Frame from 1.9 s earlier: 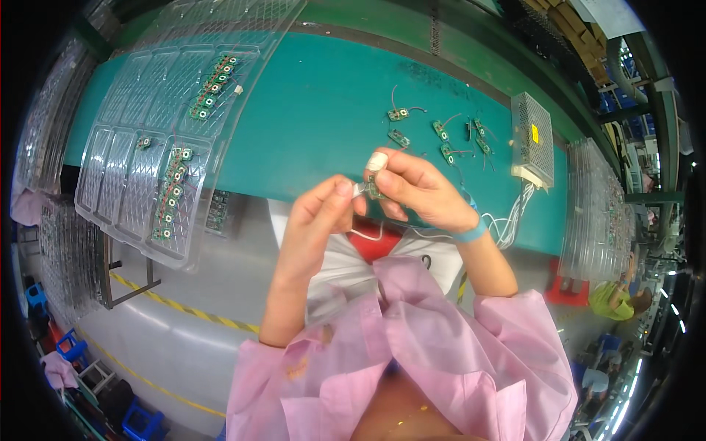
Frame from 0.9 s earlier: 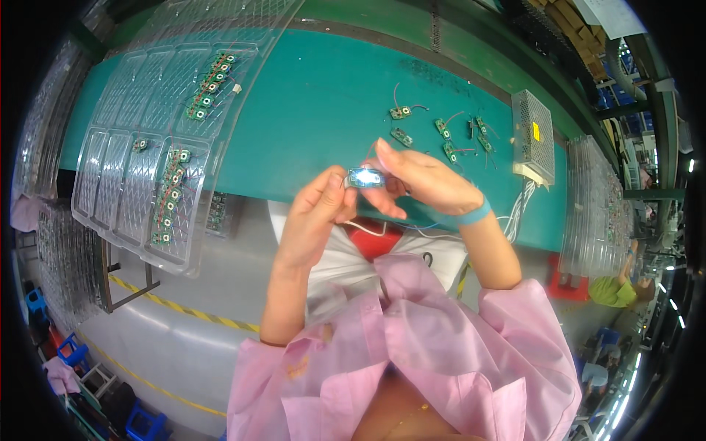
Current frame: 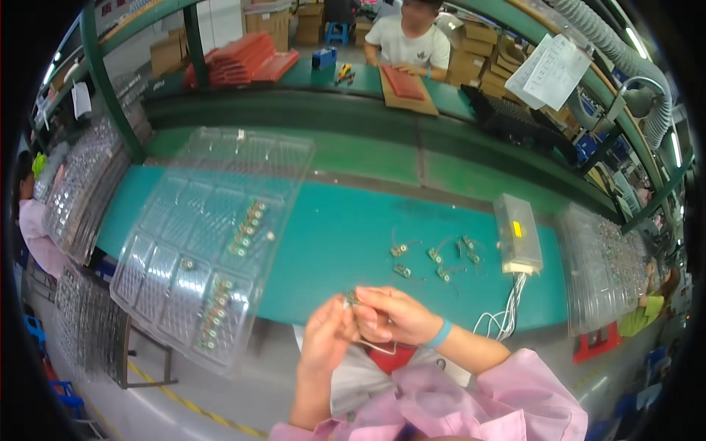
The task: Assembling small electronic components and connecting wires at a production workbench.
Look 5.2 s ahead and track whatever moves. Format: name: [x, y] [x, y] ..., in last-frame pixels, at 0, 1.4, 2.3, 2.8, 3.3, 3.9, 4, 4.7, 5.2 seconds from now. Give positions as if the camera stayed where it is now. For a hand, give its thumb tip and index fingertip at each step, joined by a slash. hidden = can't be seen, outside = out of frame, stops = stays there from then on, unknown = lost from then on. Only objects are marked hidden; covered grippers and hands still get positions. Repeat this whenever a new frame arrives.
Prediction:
white power cable with plug: [388, 352] [371, 288] [395, 279] stops
small green circuit board: [351, 299] [335, 232] [379, 254] [362, 268] [359, 267] [351, 276] [352, 277] [360, 283] [365, 283]
small green circuit board: [403, 271] [405, 269] [386, 240] [375, 261] [369, 260] [354, 266] [356, 267] [365, 277] [369, 279]
left hand: [335, 299]/[346, 312] [330, 233]/[326, 222] [361, 260]/[371, 252] [356, 260]/[357, 253] [357, 261]/[354, 256] [348, 263]/[348, 258] [349, 264]/[349, 260] [362, 270]/[363, 267] [365, 270]/[367, 269]
right hand: [362, 289]/[374, 316] [408, 269]/[412, 258] [394, 238]/[387, 243] [375, 262]/[373, 255] [370, 263]/[369, 256] [397, 252]/[403, 240] [396, 255]/[401, 242] [391, 237]/[391, 244] [396, 243]/[384, 237]

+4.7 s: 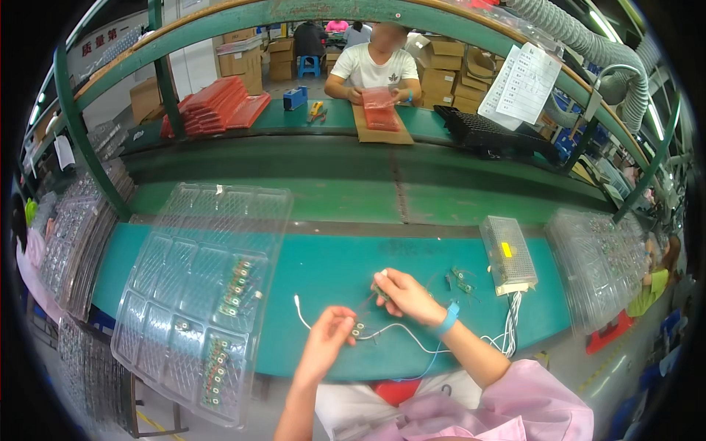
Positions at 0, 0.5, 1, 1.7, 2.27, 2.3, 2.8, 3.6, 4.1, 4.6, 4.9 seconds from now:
small green circuit board: [353, 332] [358, 332] [365, 342] [367, 338] [360, 339] [359, 339] [175, 359] [183, 351] stops
small green circuit board: [357, 325] [362, 327] [368, 337] [369, 333] [366, 333] [365, 333] [175, 351] [183, 343] stops
small green circuit board: [379, 290] [376, 291] [381, 302] [383, 303] [364, 320] [363, 319] [173, 340] [183, 335] stops
small green circuit board: [434, 311] [434, 311] [434, 311] [434, 311] [434, 311] [434, 311] [434, 311] [434, 311] [434, 311] [430, 309] [411, 325]
left hand: [353, 320]/[353, 317] [356, 321]/[358, 319] [362, 328]/[366, 327] [358, 327]/[364, 326] [363, 325]/[362, 317] [362, 324]/[361, 317] [167, 344]/[172, 344] [161, 352]/[159, 345] unknown
right hand: [378, 284]/[380, 290] [384, 290]/[370, 284] [389, 298]/[372, 288] [388, 305]/[372, 290] [379, 323]/[368, 295] [378, 323]/[367, 295] [391, 326]/[377, 313] [398, 337]/[385, 326] [437, 325]/[428, 314] [434, 316]/[439, 303] [414, 329]/[422, 312]

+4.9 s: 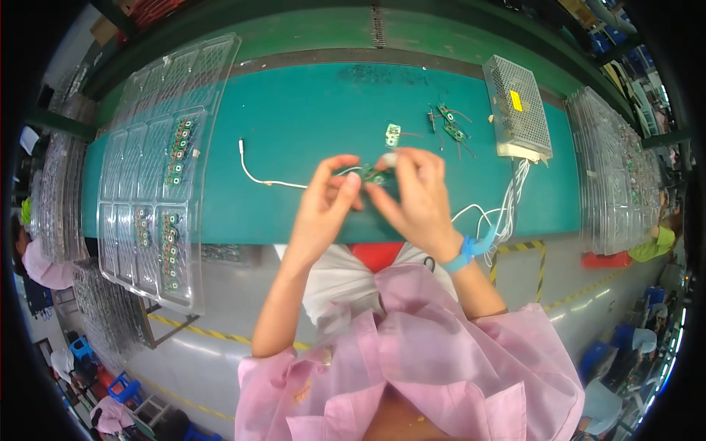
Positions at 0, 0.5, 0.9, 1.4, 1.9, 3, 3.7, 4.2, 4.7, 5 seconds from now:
small green circuit board: [372, 174] [343, 184] [355, 182] [345, 208] [337, 210] [330, 212] [145, 277] stops
small green circuit board: [393, 135] [390, 131] [357, 161] [347, 193] [337, 196] [333, 200] [142, 270] [144, 263] stops
small green circuit board: [431, 121] [431, 121] [431, 121] [438, 115] [423, 120] [340, 185] [140, 260] [144, 253] stops
left hand: [354, 179]/[358, 171] [334, 170]/[334, 167] [346, 168]/[346, 162] [340, 193]/[340, 184] [329, 193]/[332, 186] [324, 187]/[328, 180] [132, 264]/[136, 262] [128, 281]/[127, 277] [300, 266]/[301, 259] [323, 259]/[327, 251]
right hand: [379, 180]/[389, 157] [403, 144]/[411, 134] [369, 170]/[369, 164] [437, 123]/[447, 121] [432, 125]/[443, 124] [359, 163]/[349, 164] [382, 130]/[372, 135] [362, 142]/[355, 148] [446, 140]/[452, 125] [441, 152]/[448, 134]

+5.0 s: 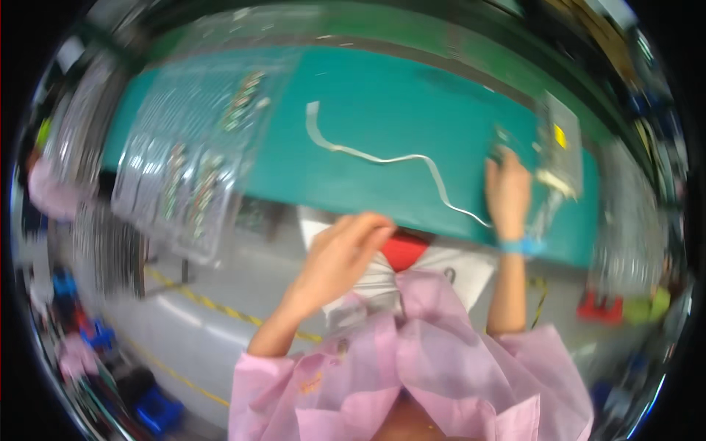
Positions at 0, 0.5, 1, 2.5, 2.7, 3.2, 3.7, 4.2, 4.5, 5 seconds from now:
small green circuit board: [495, 155] [456, 149] [428, 177] [175, 135] [182, 125] [190, 132] [185, 132] [185, 132] hidden hidden
small green circuit board: [501, 135] [501, 135] [501, 135] [177, 118] [185, 115] [196, 121] [191, 121] [191, 121] hidden hidden
left hand: [377, 235]/[382, 229] [401, 209]/[405, 203] [423, 158]/[424, 155] [173, 124]/[178, 122] [177, 114]/[180, 116] [182, 124]/[181, 123] [170, 132]/[174, 122] [361, 211]/[378, 194] [394, 176]/[407, 158] [385, 179]/[402, 169]
right hand: [492, 167]/[501, 152] [477, 160]/[485, 148] [438, 172]/[437, 175] [469, 156]/[457, 158] [466, 157]/[455, 159] [466, 157]/[455, 158] [464, 157]/[454, 158] [488, 158]/[478, 158] [544, 184]/[537, 179] [641, 241]/[644, 229]

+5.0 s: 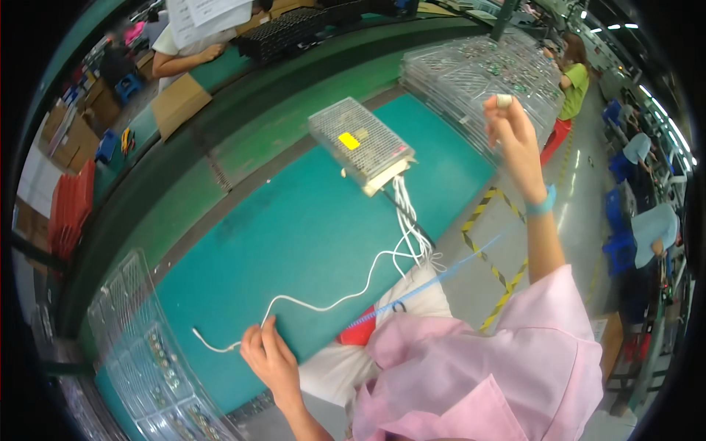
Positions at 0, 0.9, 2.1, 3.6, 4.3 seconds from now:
bunch of small wired circuit boards: hidden [514, 79] [507, 82] [538, 71] [321, 126]
right hand: [497, 116]/[488, 105] [506, 69]/[522, 81] [492, 78]/[507, 88] [519, 58]/[515, 63] [316, 101]/[308, 112]

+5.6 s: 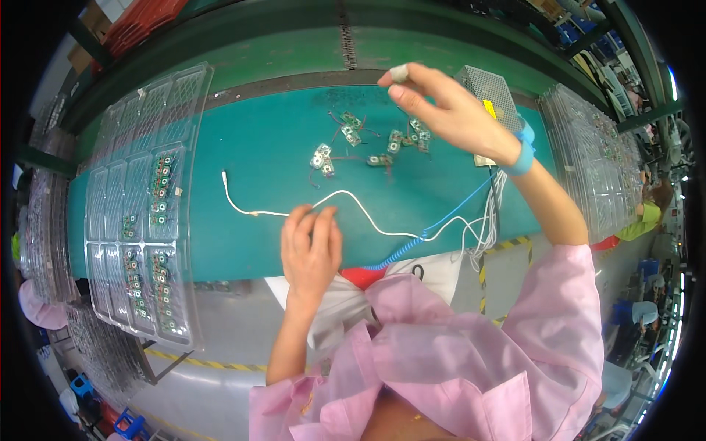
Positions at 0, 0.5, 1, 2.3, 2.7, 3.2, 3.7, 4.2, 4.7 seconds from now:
white power cable with plug: [344, 192] [344, 192] [344, 192] [344, 192] [344, 192] [331, 198] [328, 214] [339, 242] [330, 255]
small green circuit board: [328, 166] [328, 166] [328, 166] [328, 166] [328, 166] [328, 166] [314, 147] [317, 191] [325, 244]

